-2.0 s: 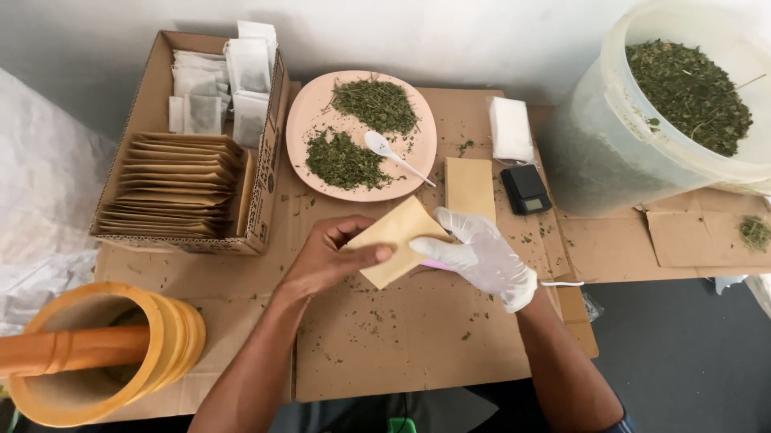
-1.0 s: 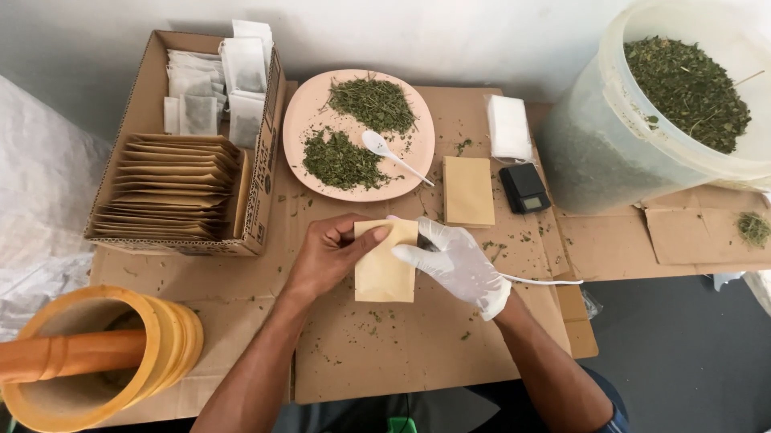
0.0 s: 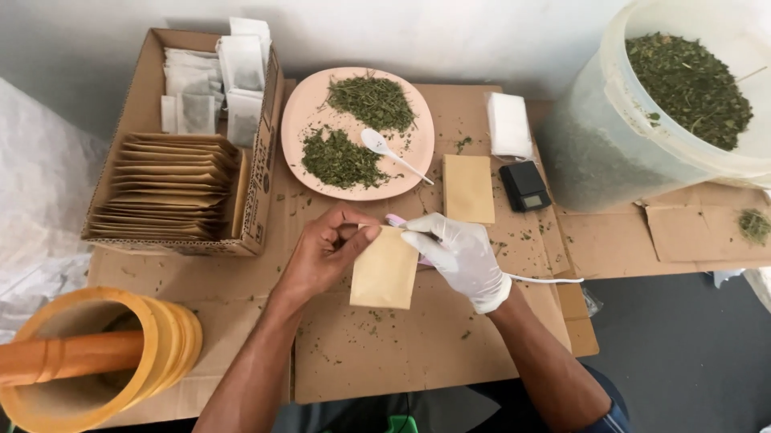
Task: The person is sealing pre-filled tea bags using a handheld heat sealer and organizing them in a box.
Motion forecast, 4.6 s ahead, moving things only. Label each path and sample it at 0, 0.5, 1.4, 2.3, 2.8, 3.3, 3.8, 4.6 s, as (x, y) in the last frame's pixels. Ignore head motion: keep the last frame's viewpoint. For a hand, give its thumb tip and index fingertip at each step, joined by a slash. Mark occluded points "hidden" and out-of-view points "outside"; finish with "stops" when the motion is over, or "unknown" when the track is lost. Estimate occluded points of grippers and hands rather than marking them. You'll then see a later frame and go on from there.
brown kraft paper pouch: (384, 267) (386, 270) (391, 239) (371, 217) (388, 235) (387, 237) (390, 238) (387, 244)
pink handheld heat sealer: (438, 250) (438, 250) (438, 250) (482, 201) (439, 228) (432, 228) stops
left hand: (374, 231)/(379, 219) (391, 241)/(392, 220) (388, 251)/(397, 222) (349, 233)/(354, 221) (383, 245)/(390, 234) (387, 243)/(392, 235) (385, 244)/(389, 241) (368, 230)/(382, 241)
right hand: (397, 240)/(397, 232) (403, 241)/(401, 237) (416, 218)/(415, 208) (479, 226)/(484, 189) (423, 244)/(431, 205) (422, 239)/(426, 213) stops

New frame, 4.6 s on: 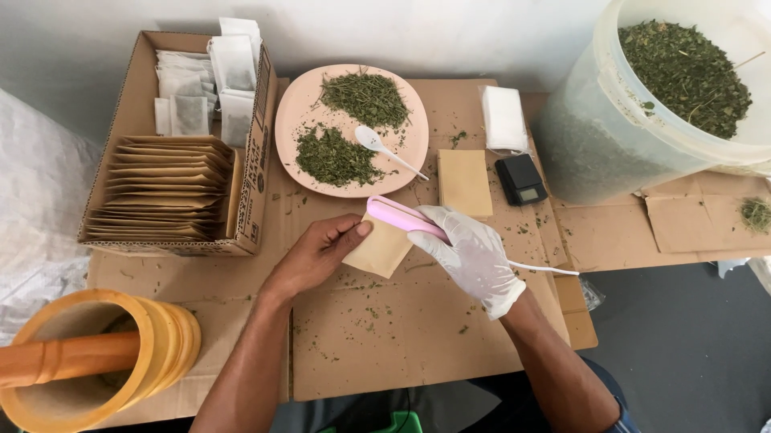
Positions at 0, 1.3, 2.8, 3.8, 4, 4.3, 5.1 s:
left hand: (362, 227)/(376, 238) (375, 243)/(377, 217) (368, 231)/(383, 218) (362, 226)/(379, 215) (364, 226)/(378, 218) stops
right hand: (412, 234)/(418, 211) (408, 239)/(406, 219) (424, 235)/(430, 214) (422, 238)/(424, 218) (428, 233)/(419, 230) (427, 229)/(419, 241) (425, 223)/(416, 231)

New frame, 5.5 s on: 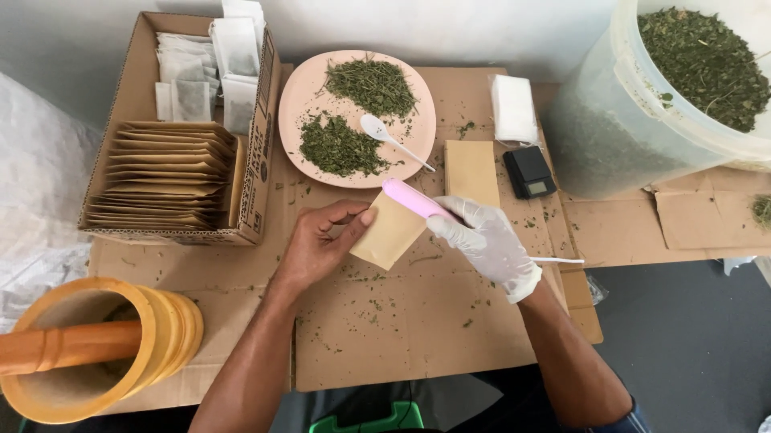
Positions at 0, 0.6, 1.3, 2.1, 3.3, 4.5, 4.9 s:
right hand: (425, 216)/(423, 207) (424, 220)/(435, 196) (423, 218)/(434, 197) (426, 216)/(423, 208) (433, 215)/(421, 233) (425, 224)/(432, 200) (425, 224)/(432, 202)

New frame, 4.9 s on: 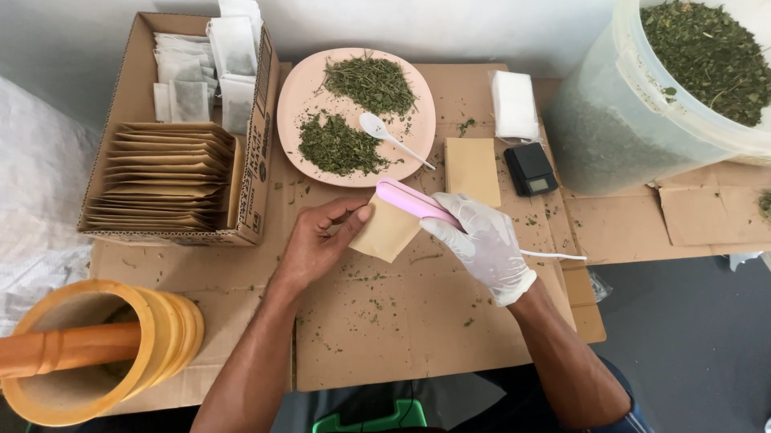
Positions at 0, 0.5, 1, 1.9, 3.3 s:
brown kraft paper pouch: (385, 226) (385, 227) (384, 217) (346, 184) (390, 218)
pink handheld heat sealer: (425, 208) (423, 208) (454, 180) (427, 236) (422, 251)
left hand: (367, 209)/(382, 201) (367, 210)/(380, 203) (359, 205)/(370, 197) (312, 176)/(321, 171) (375, 187)/(376, 157)
right hand: (425, 223)/(432, 200) (424, 224)/(431, 200) (444, 196)/(456, 165) (421, 257)/(428, 220) (406, 205)/(407, 204)

